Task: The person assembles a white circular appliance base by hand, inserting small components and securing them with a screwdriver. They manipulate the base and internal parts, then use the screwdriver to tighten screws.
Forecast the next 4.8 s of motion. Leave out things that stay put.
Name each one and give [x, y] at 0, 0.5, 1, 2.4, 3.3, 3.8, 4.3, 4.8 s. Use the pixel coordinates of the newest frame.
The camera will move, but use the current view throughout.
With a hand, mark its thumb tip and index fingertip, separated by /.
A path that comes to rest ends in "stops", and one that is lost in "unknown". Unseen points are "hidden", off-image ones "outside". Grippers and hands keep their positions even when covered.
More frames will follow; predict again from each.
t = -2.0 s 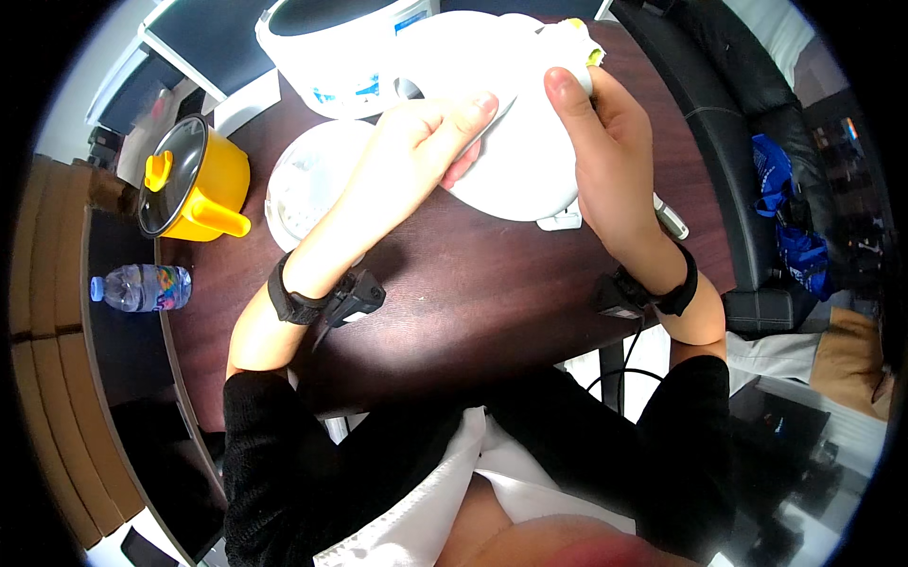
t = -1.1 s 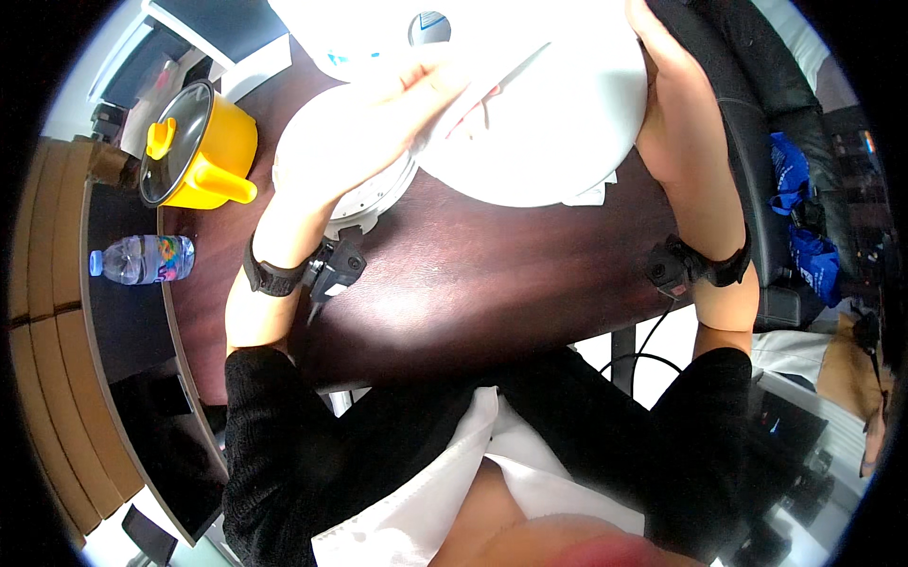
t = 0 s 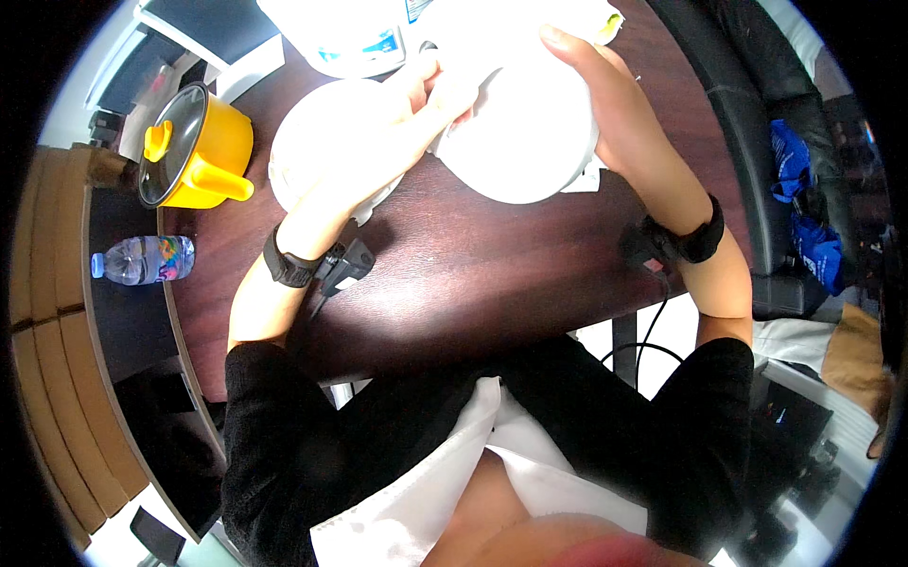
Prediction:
white round plastic appliance lid: [508, 96] [514, 104] [499, 100] [489, 119] [499, 92] [496, 84] [457, 76] [440, 136]
left hand: [471, 95]/[469, 92] [444, 123]/[441, 93] [447, 91]/[442, 95] [476, 180]/[456, 127] [411, 59]/[434, 77] [439, 78]/[435, 68] [434, 90]/[450, 80] [365, 136]/[383, 122]
right hand: [543, 41]/[515, 42] [544, 100]/[502, 82] [504, 147]/[483, 106] [502, 76]/[476, 63] [522, 163]/[505, 147] [473, 17]/[470, 46] [451, 147]/[469, 146] [449, 226]/[457, 197]

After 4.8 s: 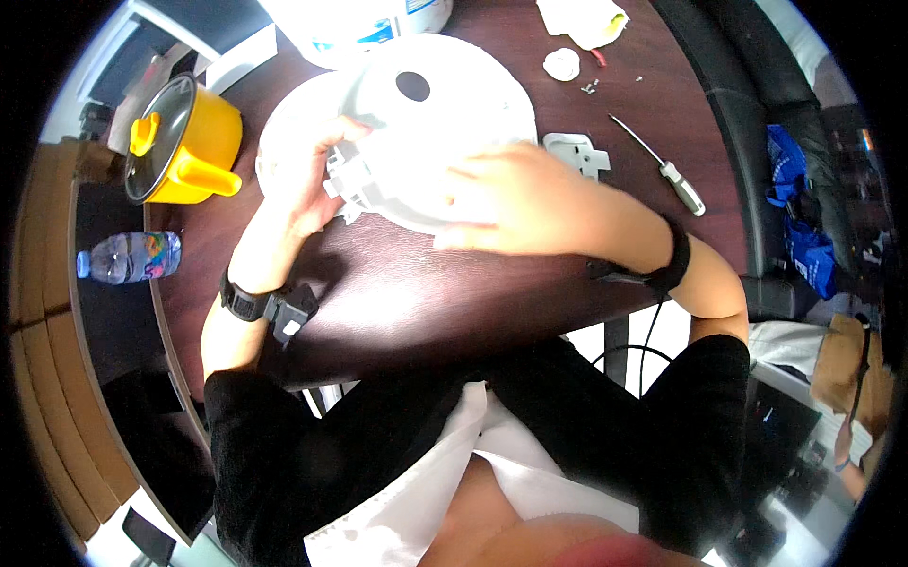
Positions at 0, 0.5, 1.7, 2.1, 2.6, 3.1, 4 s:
white round plastic appliance lid: [437, 130] [465, 129] stops
left hand: [359, 130]/[378, 115] [396, 146]/[406, 129] [405, 145]/[413, 121] [404, 154]/[419, 115] [403, 147]/[414, 107] stops
right hand: [445, 226]/[454, 196] [610, 83]/[611, 74] [524, 90]/[533, 89] [514, 88]/[528, 87] [516, 84]/[531, 81] [517, 87]/[531, 81] [502, 81]/[530, 84]

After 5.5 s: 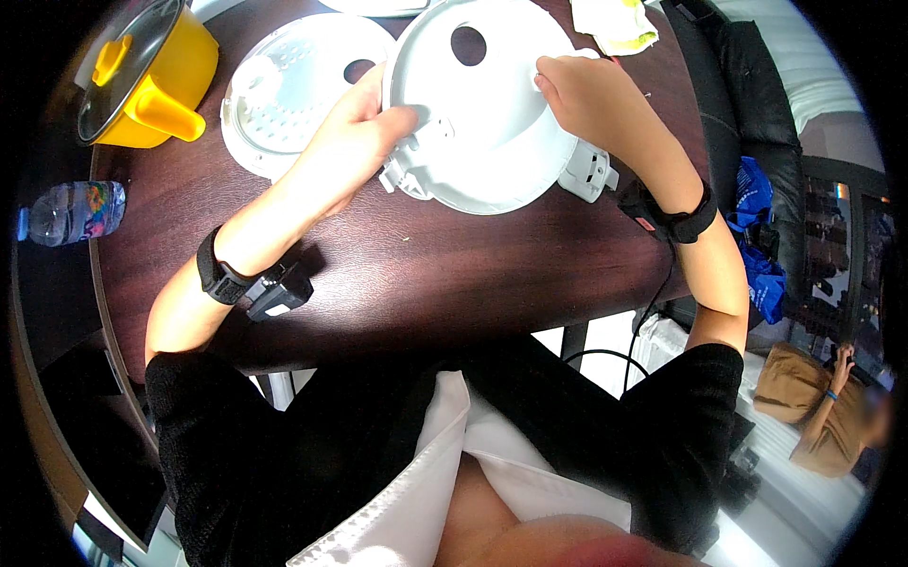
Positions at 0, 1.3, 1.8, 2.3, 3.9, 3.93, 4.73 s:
white round plastic appliance lid: [482, 105] [485, 109] [483, 111] [475, 96] [463, 88] stops
small metal screw: hidden [544, 87] hidden hidden [530, 64] stops
left hand: [419, 114]/[436, 68] [418, 110]/[433, 69] [417, 112]/[432, 69] [410, 100]/[430, 57] [381, 86]/[412, 42] stops
right hand: [538, 75]/[553, 83] [550, 70]/[559, 72] [540, 80]/[552, 98] [531, 71]/[552, 75] [604, 92]/[598, 79] [604, 92]/[598, 80] [602, 97]/[591, 84]

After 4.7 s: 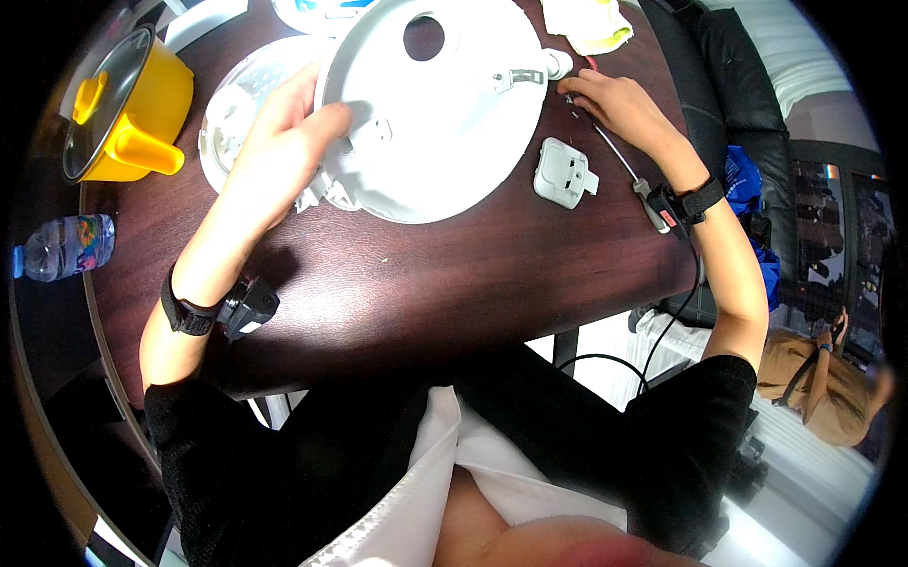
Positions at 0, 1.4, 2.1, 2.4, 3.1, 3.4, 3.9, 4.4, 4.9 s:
small metal screw: [498, 78] [495, 80] [492, 82] [493, 82] [512, 82] [517, 84] hidden hidden hidden
small metal screw: hidden [601, 118] [586, 106] [507, 102] [512, 95] [515, 96] [516, 82] stops
left hand: [346, 111]/[376, 67] [338, 115]/[362, 66] [333, 114]/[360, 68] [343, 116]/[373, 71] [336, 131]/[363, 62] stops
right hand: [577, 98]/[565, 86] [610, 114]/[605, 104] [590, 109]/[586, 101] [514, 109]/[517, 103] [511, 98]/[523, 94] [515, 98]/[527, 95] [518, 89]/[527, 86] [515, 87]/[523, 79] [513, 78]/[508, 88]

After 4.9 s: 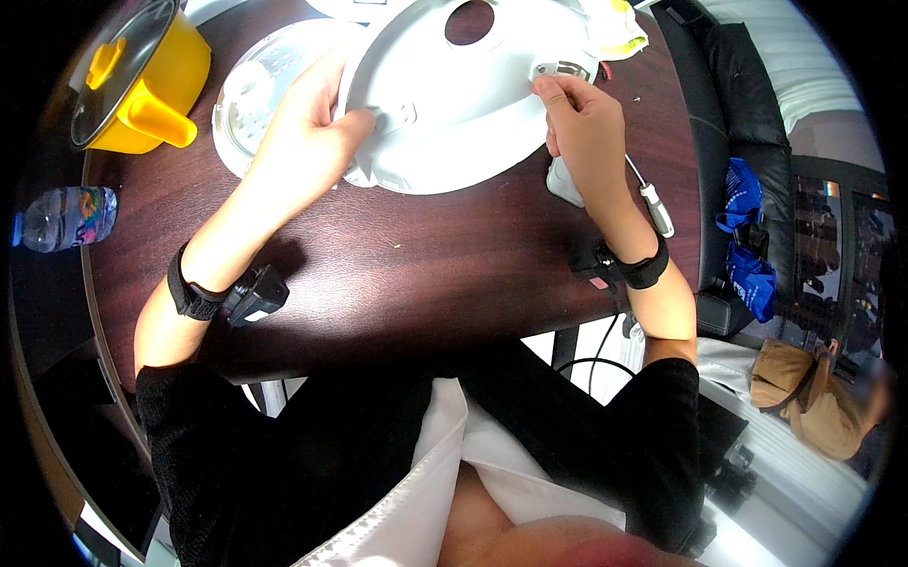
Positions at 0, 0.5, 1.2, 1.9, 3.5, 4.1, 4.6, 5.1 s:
white round plastic appliance lid: [465, 85] [463, 83] [464, 83] [446, 86] [446, 94] [450, 82] [451, 89] [446, 91]
left hand: [364, 112]/[396, 41] [365, 109]/[395, 41] [365, 110]/[396, 41] [342, 122]/[364, 53] [338, 120]/[363, 53] [329, 102]/[356, 48] [329, 116]/[365, 45] [330, 119]/[364, 44]
right hand: [537, 77]/[530, 87] [539, 82]/[534, 86] [534, 81]/[543, 90] [521, 83]/[539, 88] [525, 86]/[543, 102] [522, 90]/[546, 114] [526, 87]/[544, 104] [513, 85]/[535, 93]

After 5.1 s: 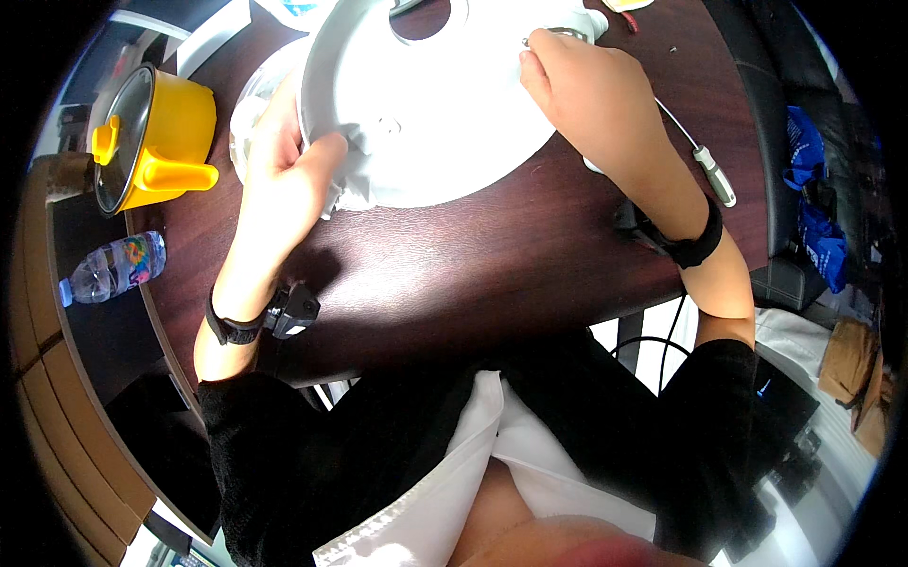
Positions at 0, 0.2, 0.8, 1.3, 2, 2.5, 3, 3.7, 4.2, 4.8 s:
white round plastic appliance lid: [443, 85] [432, 91] [424, 84] [427, 84] [412, 64] [408, 41] [399, 45] [373, 21] [372, 18] [385, 36]
small metal screw: [526, 43] [513, 47] [505, 46] [512, 43] [493, 28] [477, 18] [465, 21] outside outside [451, 9]
small metal screw: hidden hidden [612, 61] [546, 64] [405, 98] [355, 93] [353, 91] [344, 73] [345, 73] [344, 85]
left hand: [328, 143]/[342, 59] [324, 147]/[344, 66] [316, 135]/[326, 62] [322, 125]/[328, 60] [308, 115]/[317, 42] [306, 105]/[302, 53] [302, 103]/[297, 47] [288, 103]/[274, 35] [293, 105]/[275, 43] [299, 105]/[285, 48]
right hand: [520, 60]/[548, 64] [513, 63]/[533, 71] [626, 53]/[637, 56] [603, 51]/[621, 58] [404, 110]/[406, 97] [359, 106]/[360, 89] [354, 94]/[357, 79] [339, 88]/[361, 78] [338, 85]/[360, 89] [340, 89]/[364, 80]

